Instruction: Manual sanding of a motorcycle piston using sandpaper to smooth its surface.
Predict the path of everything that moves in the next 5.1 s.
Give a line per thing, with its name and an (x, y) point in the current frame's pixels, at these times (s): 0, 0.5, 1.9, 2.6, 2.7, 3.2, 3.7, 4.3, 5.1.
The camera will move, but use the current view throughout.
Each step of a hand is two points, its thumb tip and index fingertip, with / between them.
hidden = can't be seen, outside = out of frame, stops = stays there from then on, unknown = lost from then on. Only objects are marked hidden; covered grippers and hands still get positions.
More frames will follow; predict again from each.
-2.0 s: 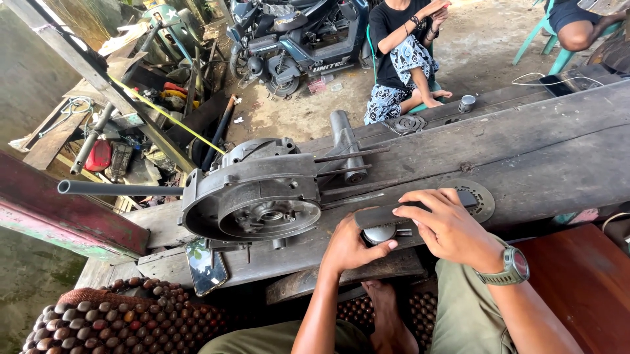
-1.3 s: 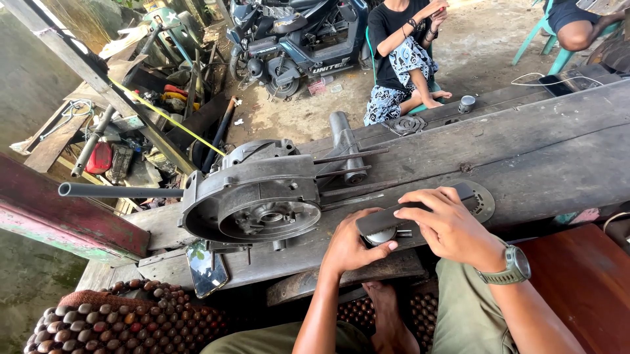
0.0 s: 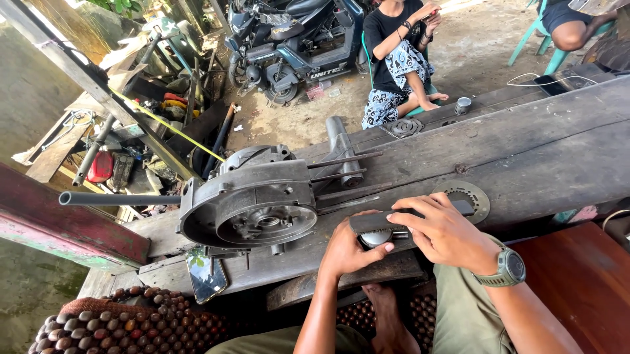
left hand: (393, 247)/(389, 218) (392, 248)/(387, 217) (391, 248)/(383, 212) (380, 255)/(375, 216) stops

